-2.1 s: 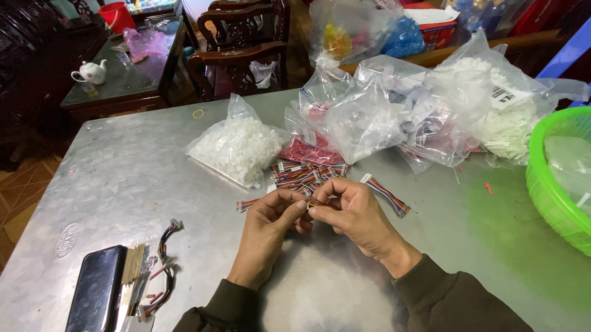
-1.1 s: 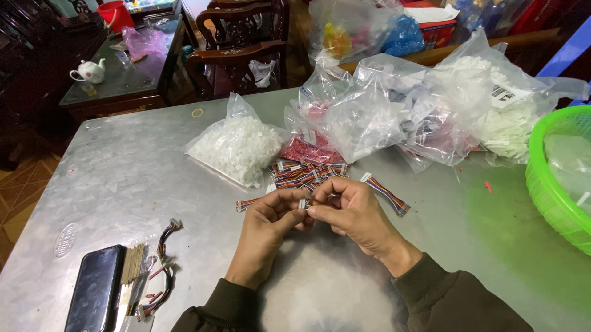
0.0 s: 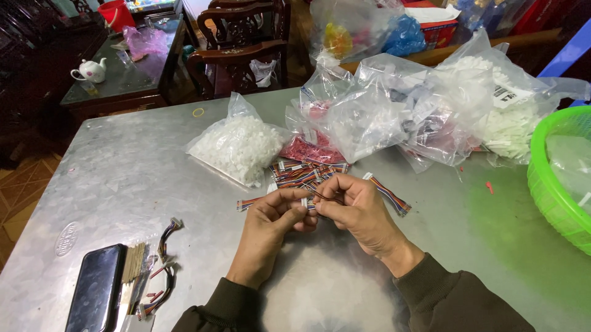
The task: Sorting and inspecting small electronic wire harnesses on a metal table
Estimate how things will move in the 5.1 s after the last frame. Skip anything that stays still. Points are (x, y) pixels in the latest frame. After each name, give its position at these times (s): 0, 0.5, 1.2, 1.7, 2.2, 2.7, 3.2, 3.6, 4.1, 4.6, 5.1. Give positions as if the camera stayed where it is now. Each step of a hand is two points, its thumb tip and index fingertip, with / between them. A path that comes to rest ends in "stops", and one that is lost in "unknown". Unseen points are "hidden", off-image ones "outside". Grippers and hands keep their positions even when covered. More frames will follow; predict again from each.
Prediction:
right hand: (317, 204)/(328, 205) (314, 205)/(329, 206) (309, 211)/(315, 208) (310, 208)/(316, 210) (315, 204)/(328, 205) (312, 204)/(327, 207) (312, 207)/(319, 207) (312, 205)/(323, 205) (314, 204)/(327, 206) (311, 203)/(319, 202) (316, 207)/(326, 209)

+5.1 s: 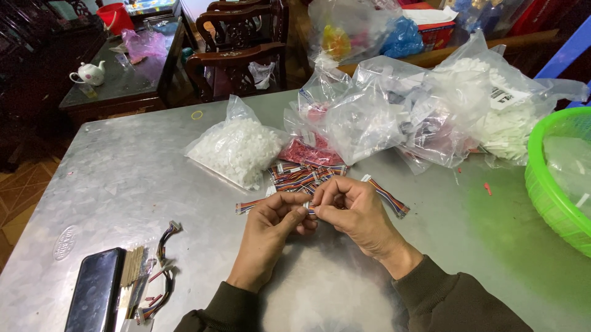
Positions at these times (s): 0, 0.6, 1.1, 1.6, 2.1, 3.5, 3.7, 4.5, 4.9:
multicolored wire harness with white connectors: (311, 208) (310, 210) (309, 209) (308, 209) (351, 187) (381, 202) stops
multicolored wire harness with white connectors: (248, 207) (248, 207) (248, 207) (248, 207) (259, 204) (309, 178) (299, 192) (313, 186) (309, 191)
left hand: (306, 208)/(309, 200) (305, 208)/(310, 200) (304, 207)/(308, 199) (305, 208)/(309, 200) (261, 186)/(270, 183) (289, 219)/(295, 206) (276, 212)/(283, 201) (309, 209)/(309, 217) (301, 213)/(301, 221)
right hand: (314, 209)/(324, 211) (311, 211)/(324, 213) (312, 208)/(324, 210) (310, 208)/(321, 210) (352, 180)/(360, 184) (325, 191)/(319, 173) (316, 205)/(317, 208) (311, 201)/(317, 205) (318, 188)/(316, 199)

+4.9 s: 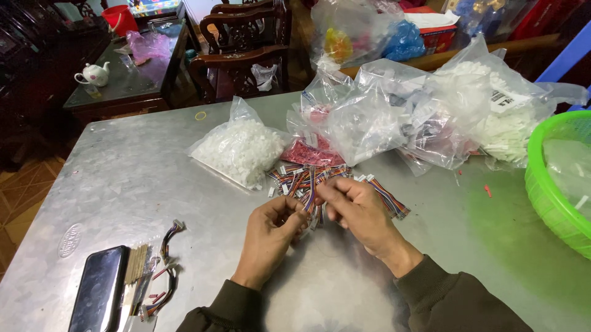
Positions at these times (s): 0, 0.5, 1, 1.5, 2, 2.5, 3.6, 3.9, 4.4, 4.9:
multicolored wire harness with white connectors: (311, 191) (320, 196) (324, 182) (322, 187) (326, 191) (318, 198) (309, 202) (310, 200) (321, 196) (321, 198)
left hand: (303, 213)/(303, 221) (321, 221)/(319, 233) (305, 236)/(300, 234) (300, 205)/(300, 194) (298, 203)/(297, 197) (299, 203)/(303, 189) (300, 205)/(305, 198) (305, 201)/(306, 204) (307, 210)/(308, 194) (308, 210)/(309, 195)
right hand: (320, 188)/(318, 199) (314, 199)/(319, 200) (325, 186)/(329, 188) (327, 192)/(326, 193) (317, 198)/(321, 197) (313, 205)/(315, 204) (310, 209)/(314, 212) (309, 208)/(315, 210) (312, 207)/(321, 207) (313, 208)/(323, 208)

